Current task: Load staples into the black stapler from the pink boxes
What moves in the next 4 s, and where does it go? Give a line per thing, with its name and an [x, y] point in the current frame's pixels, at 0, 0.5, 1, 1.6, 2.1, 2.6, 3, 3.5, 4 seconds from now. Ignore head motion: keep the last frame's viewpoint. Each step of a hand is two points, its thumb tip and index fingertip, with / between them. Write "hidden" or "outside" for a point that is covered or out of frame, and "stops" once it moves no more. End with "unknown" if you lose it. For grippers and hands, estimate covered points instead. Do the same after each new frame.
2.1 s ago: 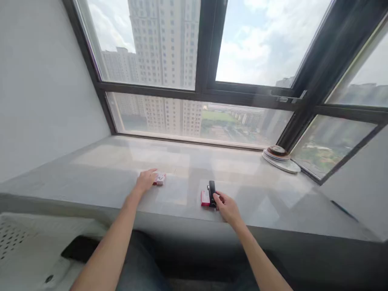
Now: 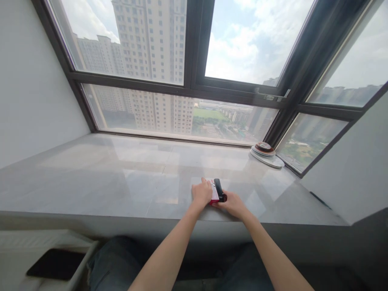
black stapler: [218, 188] [260, 189] stops
pink staple box: [214, 201] [258, 199] stops
pink staple box: [214, 193] [257, 192] stops
left hand: [215, 187]/[214, 185] [254, 183]/[251, 184] [205, 188]/[204, 182] [184, 187]/[183, 178] [188, 180]/[184, 171] unknown
right hand: [215, 204]/[216, 198] [256, 201]/[256, 197] [234, 194]/[234, 187] [204, 189]/[210, 179] [204, 184]/[209, 175] [205, 177]/[209, 171] unknown

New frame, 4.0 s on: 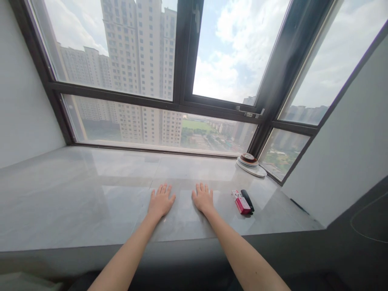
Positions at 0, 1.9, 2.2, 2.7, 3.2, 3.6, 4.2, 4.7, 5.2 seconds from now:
black stapler: [247, 200] [247, 200] [247, 200] [246, 200] [184, 200] [203, 208] [203, 209] [202, 212] [180, 208]
pink staple box: [244, 210] [244, 210] [244, 210] [244, 210] [244, 210] [244, 210] [244, 210] [172, 208] [175, 213]
pink staple box: [242, 204] [242, 204] [242, 204] [242, 204] [174, 203] [166, 204] [145, 214] stops
small white and pink patterned box: [236, 194] [236, 194] [236, 194] [236, 194] [177, 193] stops
left hand: [175, 194]/[172, 185] [189, 214]/[192, 202] [183, 215]/[181, 202] [183, 216]/[182, 202] [178, 204]/[174, 196] [171, 205]/[165, 198] [150, 210]/[143, 207] [177, 209]/[171, 199] [184, 227]/[183, 213]
right hand: [195, 192]/[198, 184] [200, 206]/[201, 193] [194, 215]/[197, 203] [243, 196]/[244, 204] [185, 199]/[185, 205] [203, 204]/[204, 214] [203, 204]/[202, 209] [202, 207]/[205, 205] [176, 208]/[177, 202]

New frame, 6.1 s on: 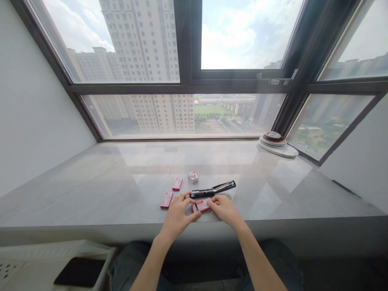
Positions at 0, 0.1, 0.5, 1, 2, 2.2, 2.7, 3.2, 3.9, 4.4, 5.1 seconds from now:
black stapler: [207, 192] [207, 192] [207, 192] [207, 192] [207, 191] [205, 192] [196, 190] [195, 191] [208, 192] [186, 190] [158, 189]
pink staple box: [202, 206] [206, 205] [198, 205] [194, 206] [204, 204] [204, 204] [204, 204] [172, 201] hidden hidden hidden
pink staple box: [177, 184] [177, 184] [177, 184] [177, 184] [177, 184] [177, 184] [177, 184] [177, 184] [187, 179] hidden hidden
small white and pink patterned box: [193, 177] [193, 177] [193, 177] [193, 177] [193, 177] [193, 177] [193, 177] [193, 177] [194, 179] [158, 187] [151, 184]
left hand: [199, 212]/[197, 204] [197, 211]/[196, 204] [196, 210]/[196, 202] [196, 210]/[195, 203] [198, 200]/[199, 196] [199, 199]/[197, 200] [206, 207]/[203, 204] [176, 201]/[175, 195] [196, 188]/[196, 178] [160, 196]/[163, 186] [149, 189]/[152, 179]
right hand: [209, 200]/[212, 207] [213, 200]/[216, 206] [198, 190]/[198, 193] [196, 202]/[196, 202] unknown

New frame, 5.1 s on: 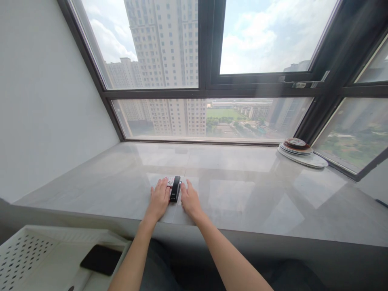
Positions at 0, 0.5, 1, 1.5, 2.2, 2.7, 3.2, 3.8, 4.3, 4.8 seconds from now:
left hand: [167, 189]/[169, 179] [213, 199]/[210, 187] [215, 198]/[211, 186] [215, 196]/[211, 184] unknown
right hand: [183, 187]/[183, 184] [228, 198]/[230, 186] [224, 198]/[228, 186] unknown

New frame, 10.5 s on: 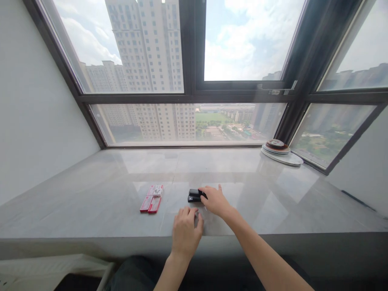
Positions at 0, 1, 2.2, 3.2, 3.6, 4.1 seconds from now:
black stapler: [197, 196] [207, 192] stops
pink staple box: [155, 205] [155, 205] [207, 209] [209, 210] stops
left hand: [199, 215]/[200, 212] [203, 208]/[198, 196] [208, 216]/[208, 203] [205, 216]/[205, 204] [205, 207]/[206, 203] [198, 200]/[194, 194]

